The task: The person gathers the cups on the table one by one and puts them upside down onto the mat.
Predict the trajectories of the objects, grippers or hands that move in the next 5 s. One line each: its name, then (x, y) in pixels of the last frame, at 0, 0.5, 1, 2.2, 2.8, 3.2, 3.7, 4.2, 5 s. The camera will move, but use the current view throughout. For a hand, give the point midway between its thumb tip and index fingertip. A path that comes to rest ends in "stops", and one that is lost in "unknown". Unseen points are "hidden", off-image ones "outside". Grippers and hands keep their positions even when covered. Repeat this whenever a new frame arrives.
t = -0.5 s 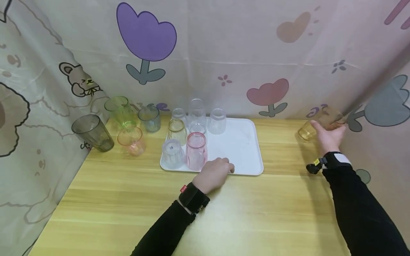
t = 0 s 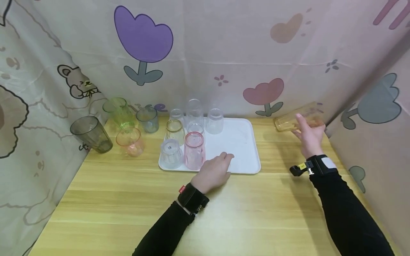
tall amber glass: (299, 118) (271, 125) (252, 138) (238, 125) (222, 128) (218, 132) stops
left hand: (234, 166) (240, 149) (242, 146) (241, 123) (231, 120) (226, 121) (225, 126) (225, 128) (222, 113)
right hand: (315, 116) (283, 122) (261, 136) (260, 145) (263, 158) (262, 160) (262, 160) (262, 160) (259, 153)

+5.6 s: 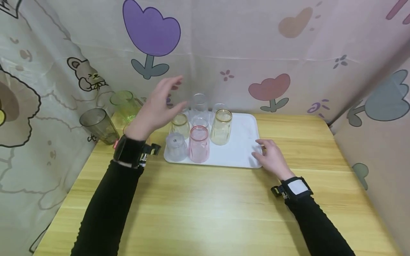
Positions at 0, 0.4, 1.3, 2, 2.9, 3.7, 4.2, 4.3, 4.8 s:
short pink glass: hidden hidden (136, 133) (136, 133) (148, 122) (193, 126) (212, 133) (214, 134) (222, 134)
left hand: (187, 89) (150, 103) (130, 134) (136, 134) (143, 124) (190, 130) (208, 136) (209, 136) (203, 138)
right hand: (259, 148) (265, 149) (266, 150) (266, 151) (257, 141) (234, 137) (229, 135) (228, 135) (236, 134)

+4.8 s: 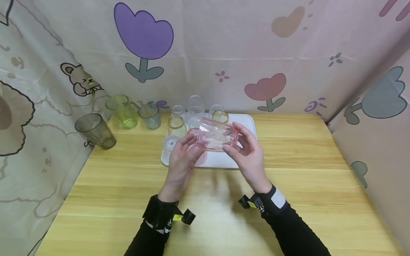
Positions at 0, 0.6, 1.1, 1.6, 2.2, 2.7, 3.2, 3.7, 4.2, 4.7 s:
short pink glass: (218, 136) (228, 141) (226, 152) (222, 152) (219, 152) stops
left hand: (199, 140) (155, 143) (160, 157) (163, 158) (163, 158) (162, 158) (149, 143) (142, 128) (145, 116) (149, 114)
right hand: (232, 136) (233, 139) (228, 146) (223, 147) (218, 146) (221, 146) (243, 141) (260, 151) (265, 156) (265, 156)

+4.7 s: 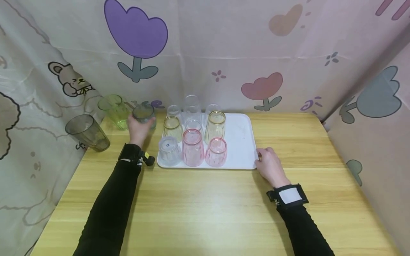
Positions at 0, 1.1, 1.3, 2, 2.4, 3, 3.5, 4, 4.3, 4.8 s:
blue glass: (144, 115) (144, 112) (146, 109) (158, 111) (168, 117) (189, 128) (198, 130) (199, 122) (205, 115) (233, 105)
left hand: (143, 114) (141, 109) (142, 107) (150, 110) (160, 116) (184, 128) (193, 132) (191, 125) (189, 122) (153, 119)
right hand: (263, 156) (263, 157) (263, 157) (263, 156) (254, 140) (221, 137) (212, 134) (213, 123) (222, 116) (245, 100)

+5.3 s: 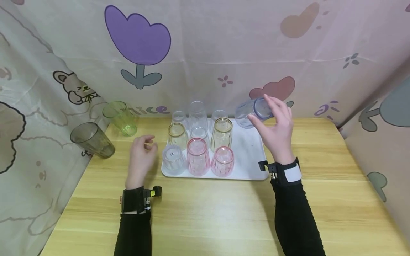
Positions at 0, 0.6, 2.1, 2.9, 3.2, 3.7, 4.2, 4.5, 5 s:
blue glass: (254, 113) (246, 123) (241, 123) (245, 127) stops
left hand: (155, 141) (162, 152) (164, 153) (145, 138) (127, 137) (87, 139) (82, 138) (85, 138) (87, 140)
right hand: (261, 106) (253, 116) (245, 117) (264, 135) (266, 145) (270, 154) (271, 157) stops

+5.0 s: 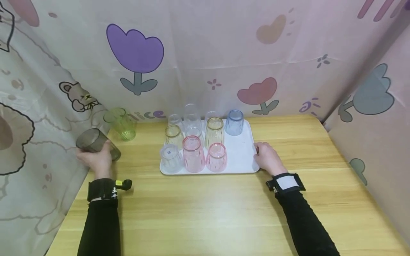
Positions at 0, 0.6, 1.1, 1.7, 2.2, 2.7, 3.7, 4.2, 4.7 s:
tall smoky gray glass: (99, 145) (110, 141) (121, 134) (148, 130) (174, 131) (188, 134) (212, 129) (247, 120) (245, 133)
left hand: (91, 143) (99, 141) (114, 133) (139, 128) (164, 129) (180, 129) (173, 136) (155, 143) (155, 157)
right hand: (261, 152) (261, 153) (261, 156) (246, 133) (216, 141) (208, 138) (232, 130) (258, 114) (248, 122)

